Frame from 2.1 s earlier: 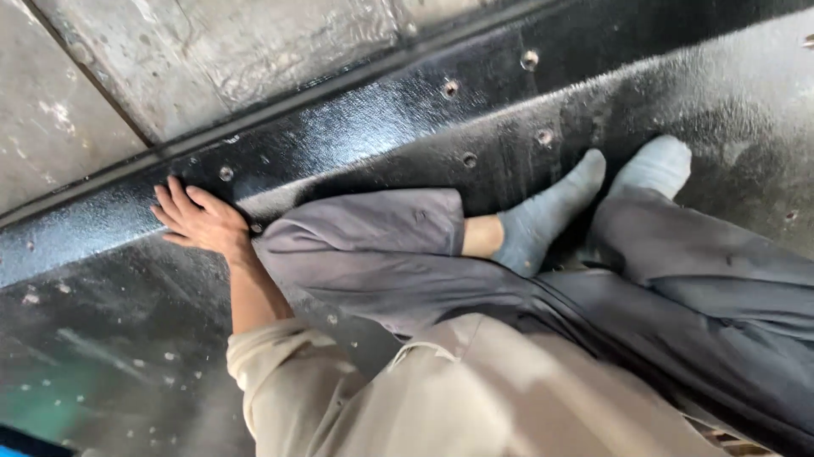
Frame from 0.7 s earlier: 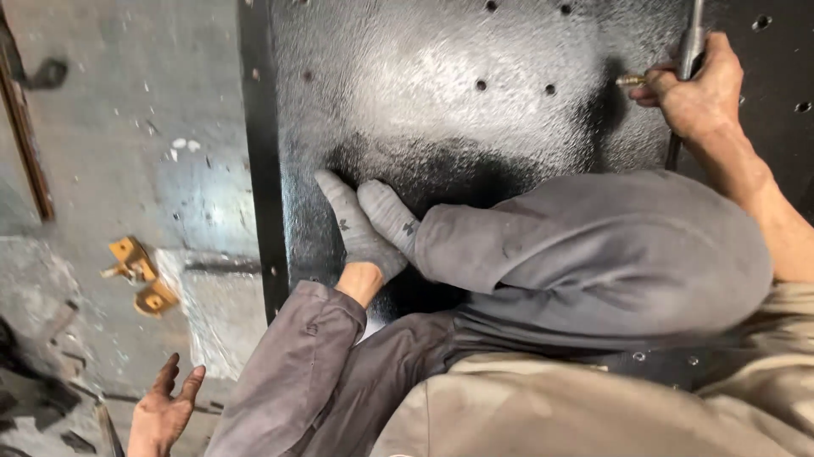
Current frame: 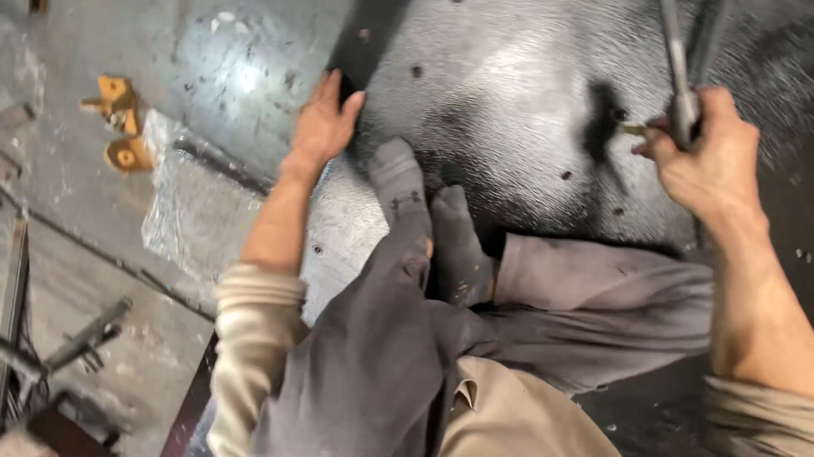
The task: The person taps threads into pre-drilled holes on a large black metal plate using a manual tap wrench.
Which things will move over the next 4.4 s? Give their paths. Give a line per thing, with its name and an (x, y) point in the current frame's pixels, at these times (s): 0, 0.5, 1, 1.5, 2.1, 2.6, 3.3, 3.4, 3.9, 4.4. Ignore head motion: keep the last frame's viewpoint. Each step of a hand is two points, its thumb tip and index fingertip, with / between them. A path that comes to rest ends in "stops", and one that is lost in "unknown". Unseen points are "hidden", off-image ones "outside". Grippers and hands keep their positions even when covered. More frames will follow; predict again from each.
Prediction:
steel tap wrench with gold tap: (687, 121) (522, 17) (518, 28) (508, 51) (487, 17) outside (485, 58) (479, 53) (493, 35) (525, 31)
left hand: (358, 100)/(332, 76) (335, 111)/(338, 119) (334, 116)/(336, 126) (334, 115)/(337, 125) (334, 120)/(331, 122) (335, 142)/(316, 121) (343, 120)/(339, 116) (342, 120)/(338, 118) (338, 138)/(334, 142) (335, 135)/(330, 137)
right hand: (654, 129)/(677, 114) (510, 31)/(514, 10) (511, 38)/(512, 20) (504, 52)/(501, 45) (470, 35)/(484, 13) outside (463, 75)/(482, 69) (445, 61)/(478, 49) (521, 24)/(471, 16) (547, 116)/(560, 71)

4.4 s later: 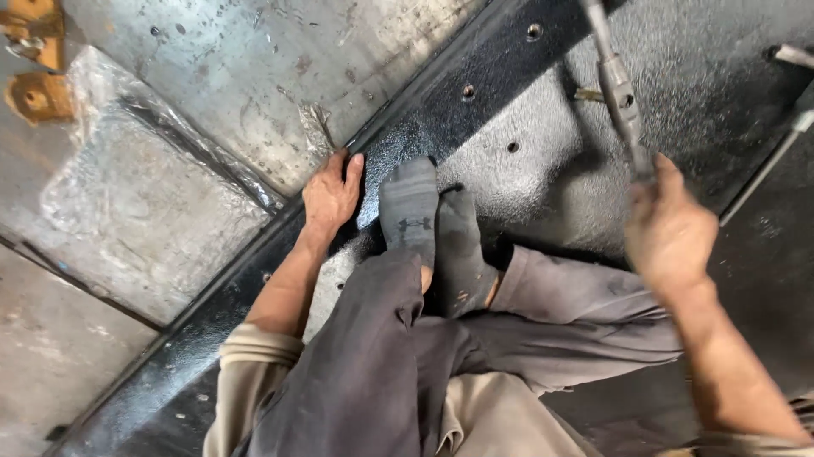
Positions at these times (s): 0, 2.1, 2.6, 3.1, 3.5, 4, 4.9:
steel tap wrench with gold tap: (622, 99) hidden (571, 89) (570, 100) (574, 108) (559, 96) (533, 75)
left hand: (358, 155)/(344, 150) (330, 168)/(322, 158) (320, 161)/(310, 149) (321, 166)/(313, 156) (320, 163)/(310, 153) (318, 173)/(311, 164) (297, 176)/(297, 178)

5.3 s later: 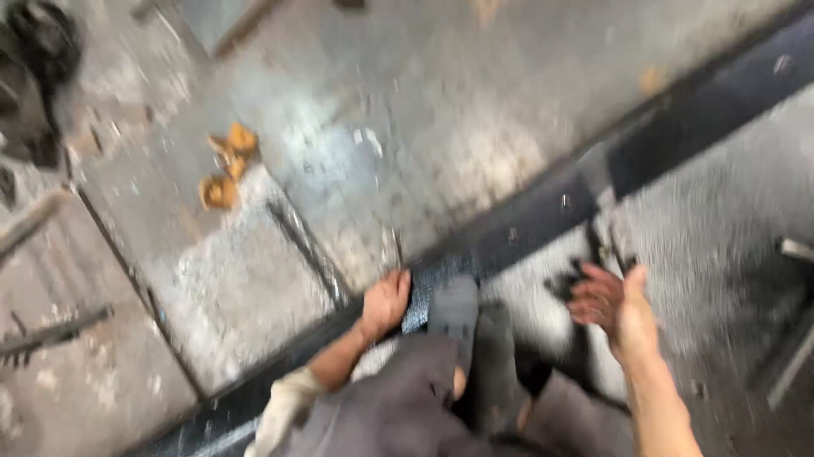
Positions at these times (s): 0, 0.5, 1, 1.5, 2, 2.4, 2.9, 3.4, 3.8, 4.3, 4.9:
steel tap wrench with gold tap: (614, 239) (640, 271) (636, 258) (634, 252) (632, 250) (637, 268) (638, 273) (642, 314) (631, 200) (605, 219) (570, 210)
left hand: (406, 272)/(403, 271) (408, 285)/(405, 281) (407, 282)/(404, 279) (407, 281)/(404, 278) (407, 283)/(404, 280) (405, 283)/(402, 280) (404, 284)/(401, 280) (407, 293)/(404, 288) (411, 283)/(408, 278) (414, 285)/(408, 277) (519, 212)/(512, 217)
right hand: (641, 269)/(590, 267) (538, 263)/(556, 280) (547, 259)/(551, 246) (610, 265)/(591, 237) (610, 257)/(649, 248) (650, 271)/(630, 250) (619, 258)/(643, 261) (640, 318)/(621, 292) (607, 222)/(631, 210) (604, 235)/(605, 223) (579, 219)/(583, 212)

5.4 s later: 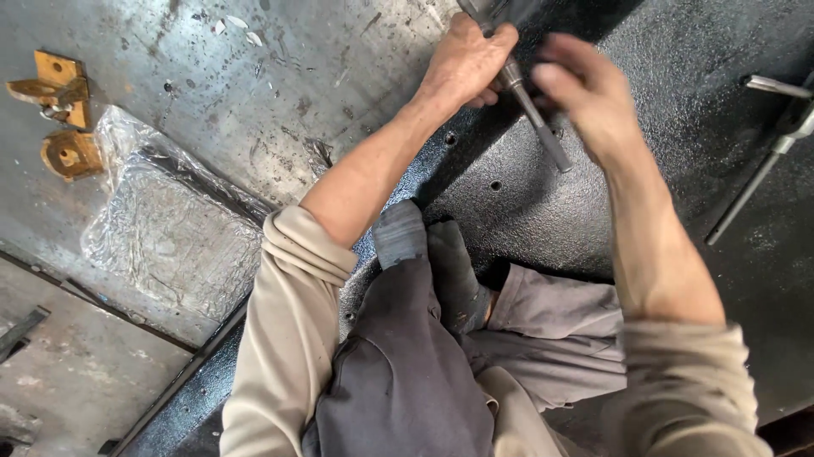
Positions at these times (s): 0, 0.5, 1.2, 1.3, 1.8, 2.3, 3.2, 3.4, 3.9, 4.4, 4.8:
steel tap wrench with gold tap: (506, 70) (468, 59) (457, 87) (460, 87) (474, 86) (460, 90) (448, 70) (447, 66) (444, 60) (450, 63) (455, 69)
left hand: (509, 24)/(478, 38) (485, 51)/(472, 10) (469, 103)/(484, 112) (463, 102)/(478, 116) (459, 89)/(517, 63) (468, 115)/(487, 78) (459, 94)/(428, 29) (438, 89)/(432, 25) (473, 75)/(444, 72) (465, 71)/(442, 63) (473, 81)/(447, 66)
right hand: (543, 81)/(556, 43) (698, 152)/(744, 137) (693, 154)/(737, 136) (692, 157)/(737, 138) (690, 162)/(731, 144) (687, 159)/(732, 144) (682, 165)/(732, 145) (680, 167)/(732, 141) (677, 166)/(725, 147) stops

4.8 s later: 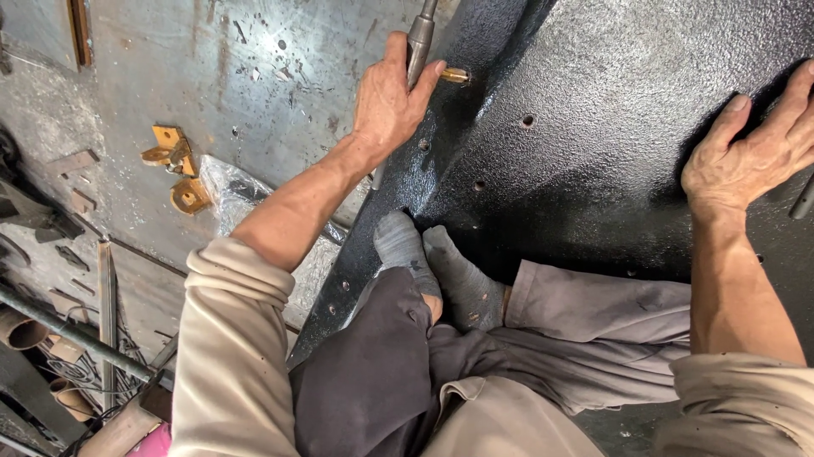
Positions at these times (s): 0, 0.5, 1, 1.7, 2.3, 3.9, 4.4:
steel tap wrench with gold tap: (417, 56) (417, 59) (419, 55) (413, 54) (421, 62) (475, 52) (447, 69)
left hand: (438, 63)/(409, 54) (441, 54)/(425, 68) (441, 64)/(416, 53) (435, 56)/(416, 64) (440, 69)/(414, 50) (476, 68)/(451, 40) unknown

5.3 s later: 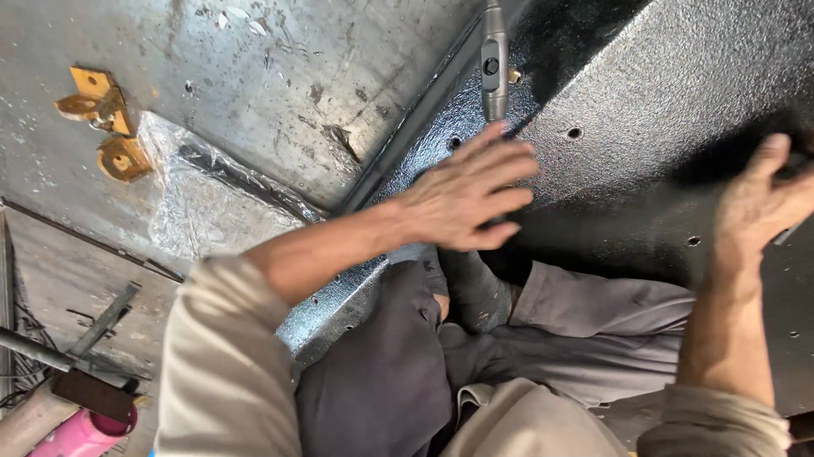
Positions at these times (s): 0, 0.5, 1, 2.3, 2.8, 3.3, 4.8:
steel tap wrench with gold tap: (492, 66) (474, 60) hidden (459, 55) (432, 67) (447, 41) (492, 85)
left hand: (517, 234)/(515, 196) (403, 177)/(398, 172) (662, 46)/(635, 26) (440, 187)/(449, 142) outside (474, 174)/(481, 147) (524, 211)/(545, 192)
right hand: (767, 143)/(782, 140) (768, 152)/outside (754, 154)/(804, 142) (711, 132)/(764, 114) (710, 118)/(762, 96) (704, 115)/(754, 92) (744, 182)/(790, 166)

